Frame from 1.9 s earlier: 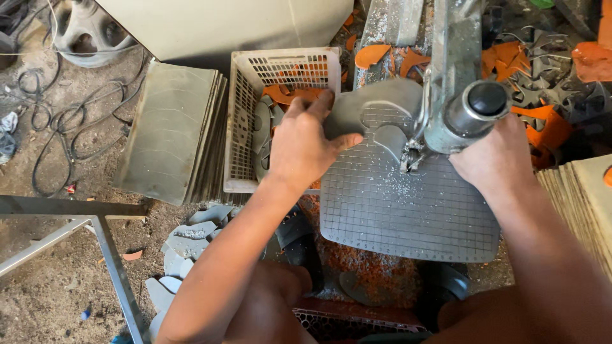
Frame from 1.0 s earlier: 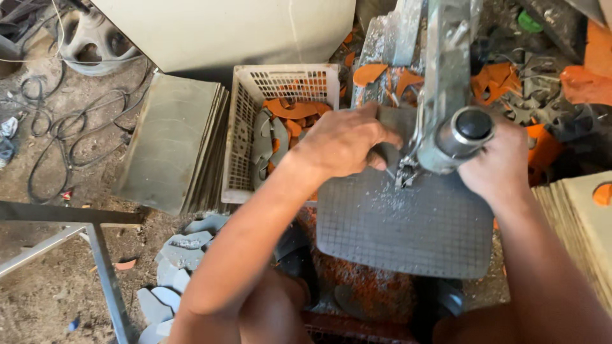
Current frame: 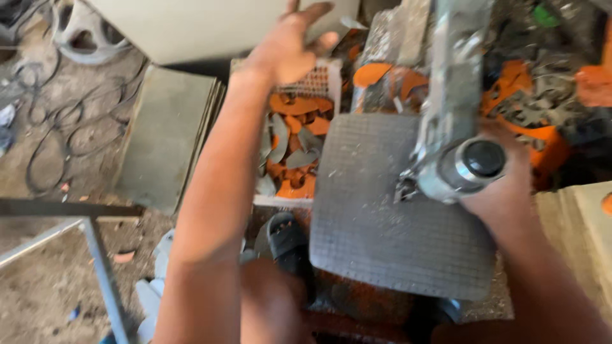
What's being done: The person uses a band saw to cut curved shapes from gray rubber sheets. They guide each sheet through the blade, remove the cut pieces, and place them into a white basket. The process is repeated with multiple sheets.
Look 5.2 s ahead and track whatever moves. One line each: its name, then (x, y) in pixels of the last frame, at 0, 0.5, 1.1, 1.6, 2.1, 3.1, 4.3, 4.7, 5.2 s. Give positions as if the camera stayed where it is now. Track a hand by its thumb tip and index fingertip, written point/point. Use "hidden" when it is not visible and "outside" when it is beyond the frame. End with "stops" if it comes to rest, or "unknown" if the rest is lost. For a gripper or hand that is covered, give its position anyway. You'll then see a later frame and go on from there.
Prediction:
gray curved rubber sheet: hidden hidden hidden (363, 263) (403, 232) (405, 210) (412, 208) stops
left hand: (337, 40)/(331, 4) (245, 247)/(229, 232) (237, 231)/(237, 227) (318, 252)/(331, 236) (374, 258)/(384, 220) (374, 221)/(381, 190) (395, 234)/(383, 198) (400, 235)/(387, 201) (415, 232)/(396, 201)

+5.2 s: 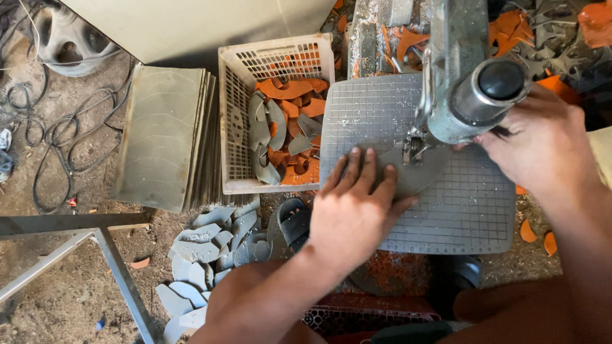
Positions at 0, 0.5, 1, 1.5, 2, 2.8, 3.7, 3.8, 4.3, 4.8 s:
gray curved rubber sheet: (411, 170) (398, 178) (400, 171) (407, 158) (405, 153) (406, 148) (392, 140) (391, 139) (389, 135) (384, 133)
left hand: (413, 194)/(390, 167) (368, 218)/(366, 193) (386, 213)/(368, 201) (416, 226)/(389, 212) (434, 218)/(401, 209) (378, 193)/(389, 163) (379, 193)/(381, 161) (378, 192)/(379, 160) (378, 188)/(377, 157) (381, 188)/(377, 154)
right hand: (475, 129)/(475, 112) (432, 192)/(446, 171) (433, 176)/(443, 160) (438, 164)/(439, 153) (441, 157)/(435, 142) (404, 216)/(436, 195) (425, 207)/(434, 181) (428, 208)/(435, 183) (430, 195)/(434, 181) (440, 181)/(443, 168)

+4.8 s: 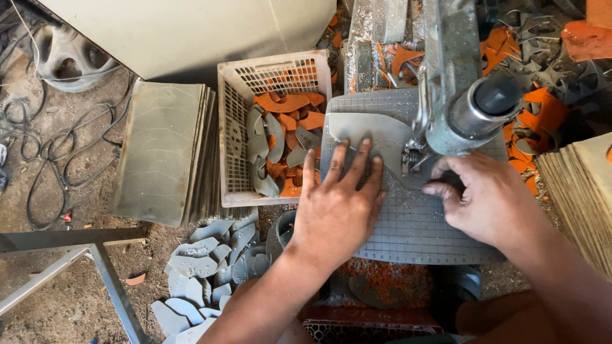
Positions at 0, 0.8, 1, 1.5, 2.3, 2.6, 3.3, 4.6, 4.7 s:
gray curved rubber sheet: (381, 140) (370, 137) (368, 137) (365, 136) (265, 109) (255, 120) stops
gray curved rubber sheet: hidden hidden hidden hidden hidden hidden (253, 232) (423, 216) (425, 211)
left hand: (380, 194)/(376, 161) (383, 195)/(372, 162) (383, 195)/(372, 162) (382, 191)/(371, 161) (256, 144)/(210, 127) (255, 234)/(248, 238) (247, 238)/(244, 240) (390, 237)/(393, 204) (386, 239)/(388, 210)
right hand: (436, 186)/(439, 174) (436, 175)/(439, 165) (437, 173)/(441, 165) (448, 164)/(433, 158) (439, 127)/(443, 118) (433, 131)/(439, 122) (456, 147)/(466, 135) (471, 253)/(449, 227) (495, 236)/(459, 211)

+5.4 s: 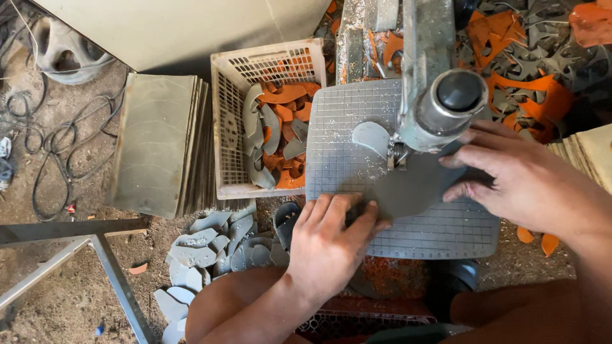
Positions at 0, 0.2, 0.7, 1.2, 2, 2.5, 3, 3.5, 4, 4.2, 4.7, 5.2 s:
small gray teardrop rubber cutout: (371, 137) (371, 137) (371, 137) (371, 137) (371, 137) (371, 137) (371, 137) (371, 137) (371, 137) (371, 137) (371, 137) (367, 112)
gray curved rubber sheet: (409, 186) (411, 185) (409, 184) (402, 184) (409, 178) (404, 172) (398, 175) (404, 172) (407, 175) (406, 180) (394, 171) (396, 177)
left hand: (385, 226)/(372, 207) (387, 225)/(374, 207) (380, 218)/(363, 191) (364, 204)/(316, 171) (363, 176)/(323, 157) (357, 154)/(318, 140) (343, 221)/(341, 189) (398, 226)/(372, 185) (401, 225)/(373, 183) (395, 229)/(368, 186) (395, 228)/(365, 188) (394, 221)/(355, 176)
right hand: (455, 197)/(452, 175) (458, 189)/(446, 167) (449, 191)/(449, 173) (440, 207)/(451, 180) (425, 199)/(447, 180) (409, 199)/(439, 187) (408, 201)/(444, 198) (413, 196)/(447, 191) (423, 202)/(455, 190) (412, 201)/(446, 194) (449, 217)/(438, 187) (444, 226)/(445, 196)

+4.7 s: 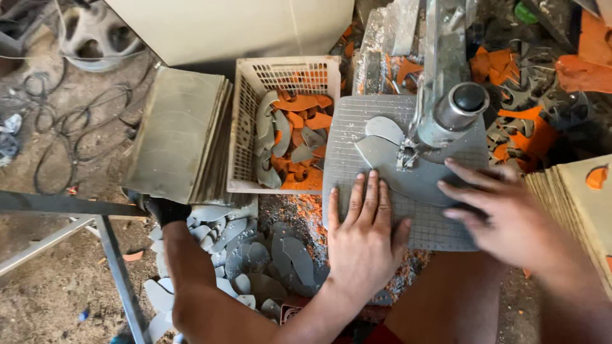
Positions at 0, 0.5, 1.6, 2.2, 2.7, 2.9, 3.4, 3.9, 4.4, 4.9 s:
small gray teardrop rubber cutout: (384, 129) (388, 118) (401, 101) (399, 89) (399, 89) (399, 89) (399, 89) (399, 89) (399, 89) hidden
left hand: (405, 219)/(381, 183) (405, 214)/(373, 172) (385, 191)/(381, 151) (383, 180)/(386, 145) (385, 178)/(383, 142) (424, 223)/(380, 187) (408, 207)/(381, 180) (408, 204)/(382, 182) (400, 200)/(382, 168) (399, 191)/(379, 151)
right hand: (450, 217)/(443, 190) (446, 224)/(449, 197) (420, 224)/(431, 203) (408, 212)/(423, 199) (409, 213)/(423, 189) (432, 207)/(427, 157) (425, 205)/(427, 157) (426, 203)/(430, 155) (419, 199)/(434, 155) (412, 194)/(437, 153)

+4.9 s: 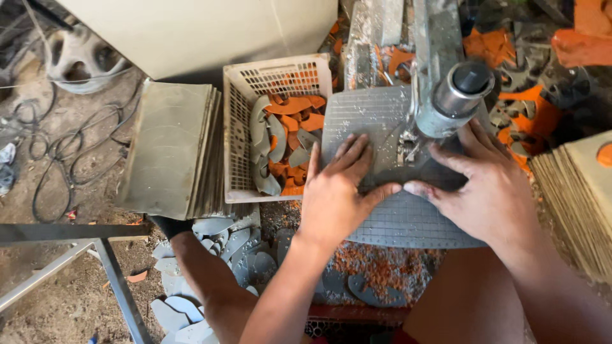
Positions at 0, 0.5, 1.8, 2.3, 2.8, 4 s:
gray curved rubber sheet: (406, 164) (394, 161) (391, 147) (391, 142) (388, 120) (261, 145)
left hand: (395, 188)/(371, 148) (409, 239)/(379, 196) (386, 195)/(374, 165) (383, 188)/(375, 162) (374, 156)/(372, 125) (311, 270)/(300, 271)
right hand: (408, 190)/(431, 146) (420, 170)/(415, 140) (432, 151)/(424, 141) (438, 147)/(427, 131) (445, 131)/(437, 106) (494, 142)/(499, 140)

